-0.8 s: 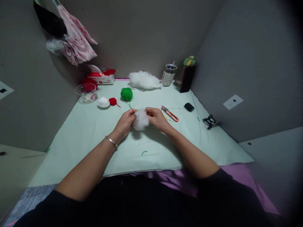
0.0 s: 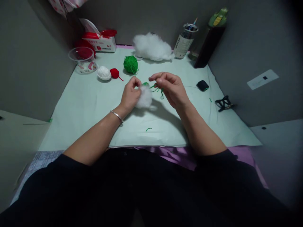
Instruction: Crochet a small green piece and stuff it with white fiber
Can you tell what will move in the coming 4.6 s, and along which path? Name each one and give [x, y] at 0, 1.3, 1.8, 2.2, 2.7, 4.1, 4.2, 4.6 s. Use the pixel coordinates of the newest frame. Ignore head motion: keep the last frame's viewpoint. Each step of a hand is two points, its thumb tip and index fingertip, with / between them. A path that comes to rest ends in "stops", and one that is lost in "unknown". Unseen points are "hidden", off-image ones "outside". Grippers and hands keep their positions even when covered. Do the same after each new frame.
right hand: [155, 79]/[160, 87] [149, 91]/[153, 94] [150, 88]/[153, 93] [150, 91]/[153, 93] [149, 90]/[151, 92] [151, 82]/[155, 88] [154, 78]/[159, 85] [148, 90]/[151, 93]

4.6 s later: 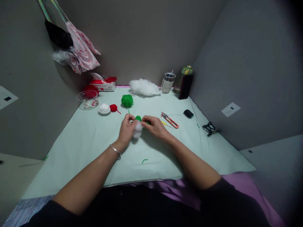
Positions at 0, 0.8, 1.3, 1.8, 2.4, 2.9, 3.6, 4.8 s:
left hand: [139, 121]/[134, 120] [139, 121]/[134, 122] [142, 122]/[138, 121] [139, 120]/[136, 120] [141, 121]/[138, 117] [138, 121]/[136, 117] [140, 121]/[137, 117] [144, 121]/[141, 118]

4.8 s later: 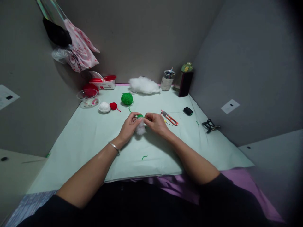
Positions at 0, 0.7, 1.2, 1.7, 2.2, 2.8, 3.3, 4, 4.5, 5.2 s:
right hand: [142, 119]/[148, 123] [142, 119]/[146, 123] [139, 123]/[138, 126] [143, 118]/[145, 115] [142, 118]/[145, 122] [139, 122]/[142, 126] [143, 118]/[144, 123] [138, 123]/[140, 127] [142, 119]/[145, 123] [140, 123]/[140, 126]

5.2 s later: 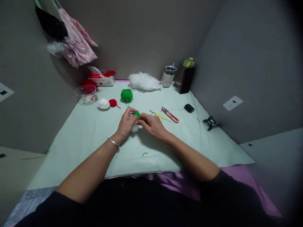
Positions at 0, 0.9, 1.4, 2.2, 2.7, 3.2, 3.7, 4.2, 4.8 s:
small green crocheted piece: [137, 115] [139, 114] [139, 114] [137, 112] [140, 110] [137, 113] [138, 112] [147, 108] [143, 113]
small wad of white fiber: [136, 126] [137, 124] [138, 124] [137, 123] [143, 121] [140, 123] [136, 122] [140, 113] [139, 117]
right hand: [140, 120]/[140, 123] [141, 118]/[144, 121] [141, 116]/[144, 120] [141, 117]/[143, 117] [144, 115]/[144, 119] [142, 116]/[142, 120] [139, 115]/[144, 120] [145, 111]/[149, 116] [142, 116]/[146, 120]

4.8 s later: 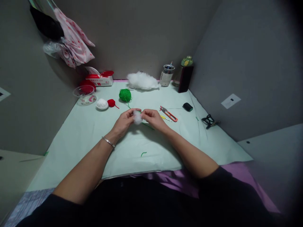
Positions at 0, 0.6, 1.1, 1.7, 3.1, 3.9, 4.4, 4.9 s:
small green crocheted piece: [141, 113] [138, 115] [139, 114] [136, 113] [137, 115] [137, 115] [139, 114] [134, 113]
left hand: [139, 118]/[141, 112] [137, 116]/[133, 112] [142, 117]/[137, 113] [138, 115]/[134, 112] [137, 117]/[133, 113] stops
right hand: [140, 116]/[144, 119] [138, 119]/[141, 121] [142, 118]/[144, 120] [139, 119]/[142, 121] [138, 120]/[138, 123] [138, 119]/[140, 120] [140, 115]/[143, 119] [137, 116]/[140, 121]

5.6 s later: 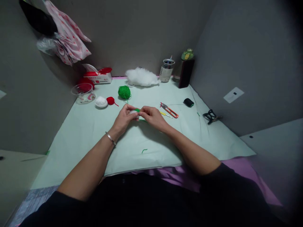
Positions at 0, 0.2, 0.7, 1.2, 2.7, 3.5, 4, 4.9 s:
left hand: [140, 113]/[134, 110] [138, 114]/[132, 110] [137, 107]/[134, 110] [138, 114]/[132, 109] [138, 113]/[137, 112] [140, 111]/[138, 111] [138, 115]/[134, 111] [138, 112]/[135, 111]
right hand: [139, 113]/[141, 117] [138, 116]/[138, 120] [140, 113]/[143, 117] [138, 117]/[138, 120] [140, 111]/[143, 110] [137, 112]/[143, 117] [138, 116]/[139, 120] [138, 112]/[141, 117]

